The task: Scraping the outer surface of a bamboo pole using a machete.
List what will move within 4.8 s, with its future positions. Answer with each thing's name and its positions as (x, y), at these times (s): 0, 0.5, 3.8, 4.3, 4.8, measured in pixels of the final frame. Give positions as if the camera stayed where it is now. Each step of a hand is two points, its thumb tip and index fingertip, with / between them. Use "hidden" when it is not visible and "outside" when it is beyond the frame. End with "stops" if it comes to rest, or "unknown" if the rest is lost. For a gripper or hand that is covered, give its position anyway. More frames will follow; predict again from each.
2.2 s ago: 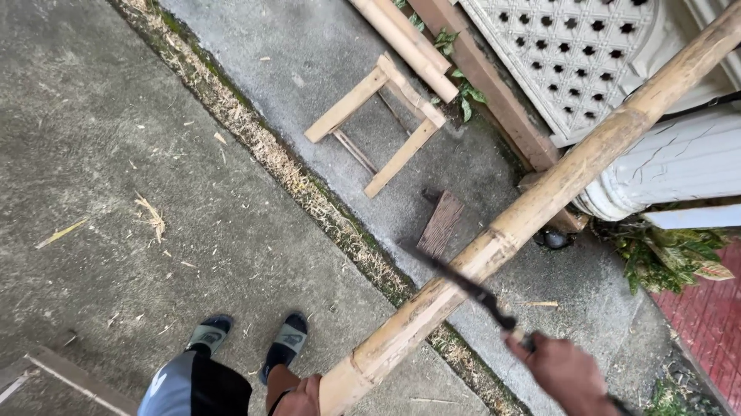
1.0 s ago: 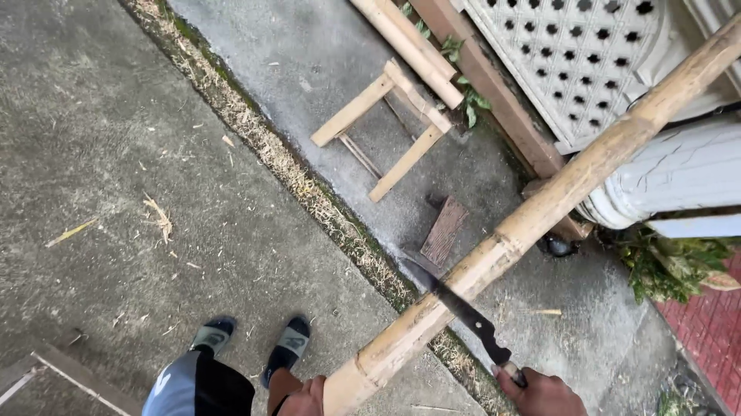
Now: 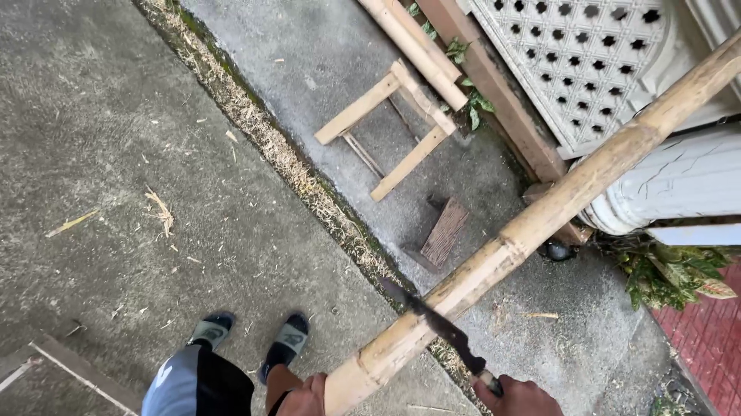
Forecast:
black-handled machete: (453, 336) (488, 304) hidden hidden (462, 335)
long bamboo pole: (512, 245) (515, 245) (513, 222) (507, 234) (516, 231)
left hand: (329, 400)/(320, 375) (338, 404)/(325, 375) (339, 394)/(329, 363) (334, 400)/(325, 368) (339, 402)/(329, 369)

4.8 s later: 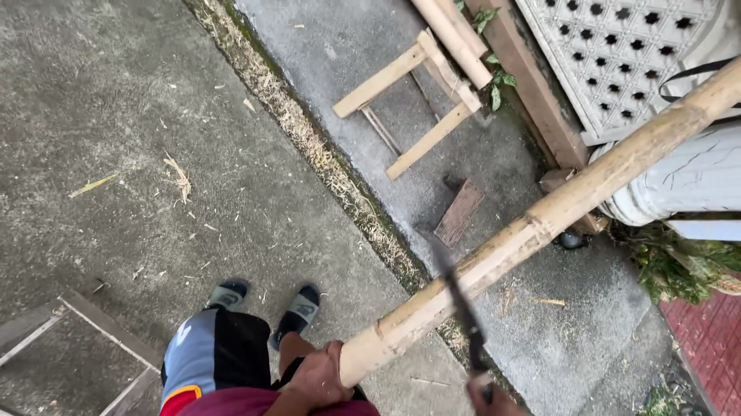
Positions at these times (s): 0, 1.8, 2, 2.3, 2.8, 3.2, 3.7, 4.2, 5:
black-handled machete: (470, 326) hidden (409, 353) (438, 338) (432, 326) (428, 325) (427, 320) (439, 315) (437, 318)
long bamboo pole: (537, 226) (541, 226) (543, 221) (541, 218) (543, 216) (546, 209) (541, 217) stops
left hand: (347, 383)/(338, 350) (354, 396)/(329, 359) (355, 398)/(327, 360) (354, 399)/(329, 364) (357, 396)/(332, 361) (358, 392)/(332, 358) stops

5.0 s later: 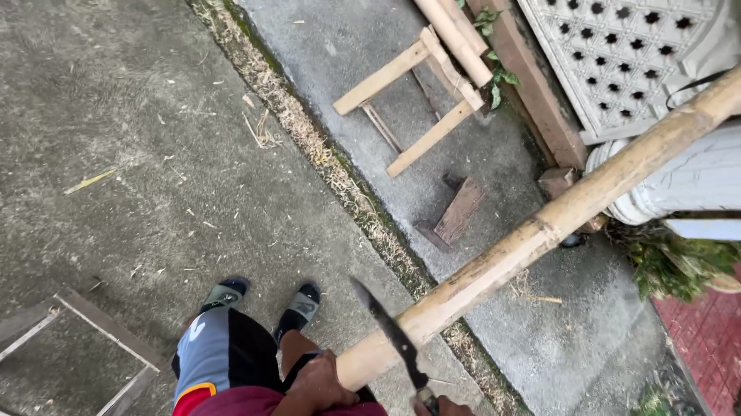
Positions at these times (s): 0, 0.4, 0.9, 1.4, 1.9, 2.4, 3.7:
black-handled machete: (436, 325) (434, 326) (457, 323) (409, 345) (465, 309) (397, 350) (450, 328)

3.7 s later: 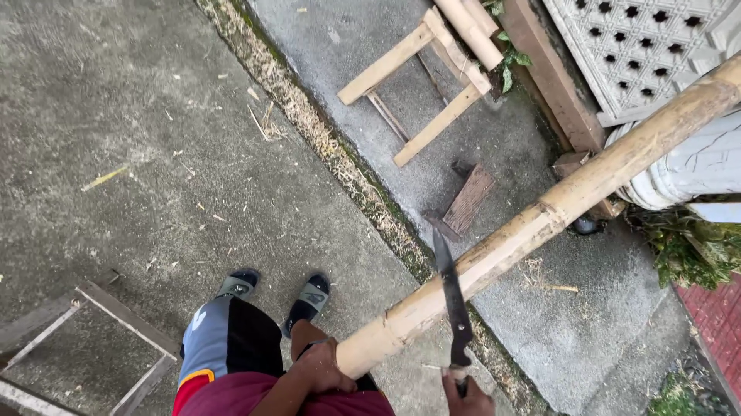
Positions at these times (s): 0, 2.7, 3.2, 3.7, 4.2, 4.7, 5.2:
black-handled machete: (460, 322) hidden hidden (513, 263) (540, 250) (531, 255) (530, 252)
long bamboo pole: (552, 214) hidden hidden hidden (508, 207) stops

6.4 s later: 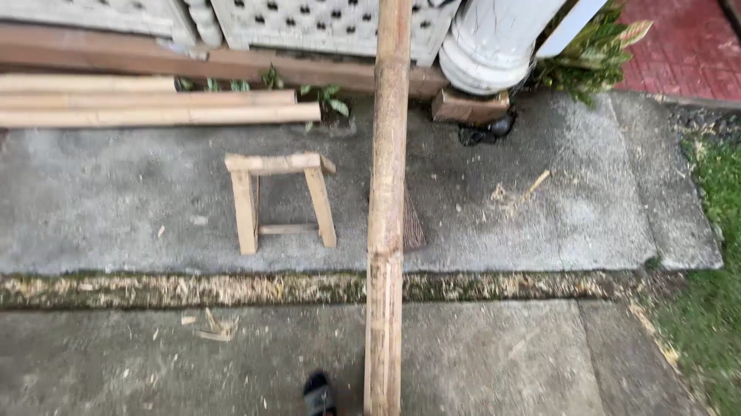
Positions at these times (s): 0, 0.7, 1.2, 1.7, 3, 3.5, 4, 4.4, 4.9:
black-handled machete: (433, 309) (440, 258) (446, 269) (447, 297) outside (449, 266) (441, 280) (441, 300) (446, 294)
left hand: (359, 390)/(344, 401) (379, 226)/(364, 254) (385, 234)/(374, 259) (385, 260)/(371, 286) (374, 381)/(363, 393) (397, 226)/(379, 248) (386, 246)/(370, 274) (386, 262)/(369, 289) (395, 253)/(377, 273)
right hand: (413, 405)/(438, 411) (428, 262)/(452, 270) (431, 272)/(457, 285) (432, 301)/(459, 316) outside (433, 265)/(456, 285) (428, 283)/(453, 301) (425, 308)/(445, 311) (432, 295)/(452, 304)

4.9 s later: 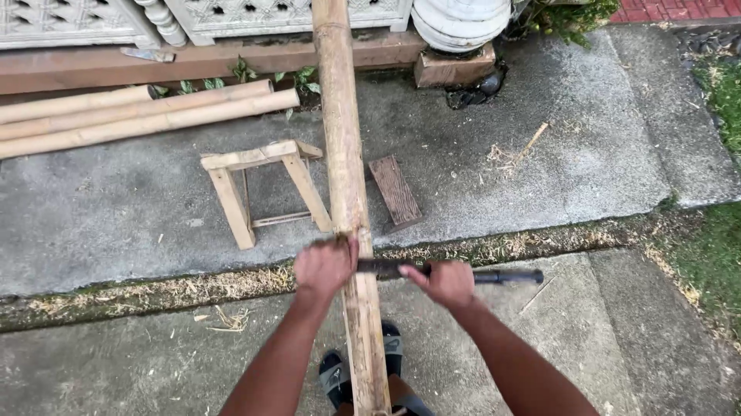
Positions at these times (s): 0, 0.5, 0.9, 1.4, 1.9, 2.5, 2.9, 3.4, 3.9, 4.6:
black-handled machete: (417, 269) (418, 365) (415, 280) (416, 313) (420, 353) (417, 305) (414, 377) (413, 259) (404, 248) (418, 354)
left hand: (351, 236)/(338, 259) (355, 346)/(341, 362) (354, 249)/(337, 270) (352, 290)/(340, 307) (360, 324)/(342, 341) (360, 281)/(343, 301) (356, 353)/(344, 356) (361, 219)/(345, 239) (349, 219)/(331, 246) (358, 333)/(343, 338)
right hand: (406, 271)/(430, 277) (410, 372)/(438, 369) (404, 284)/(428, 295) (406, 316)/(431, 322) (411, 359)/(435, 364) (406, 306)/(427, 311) (408, 382)/(430, 386) (399, 262)/(416, 273) (392, 255)/(415, 263) (409, 361)/(432, 358)

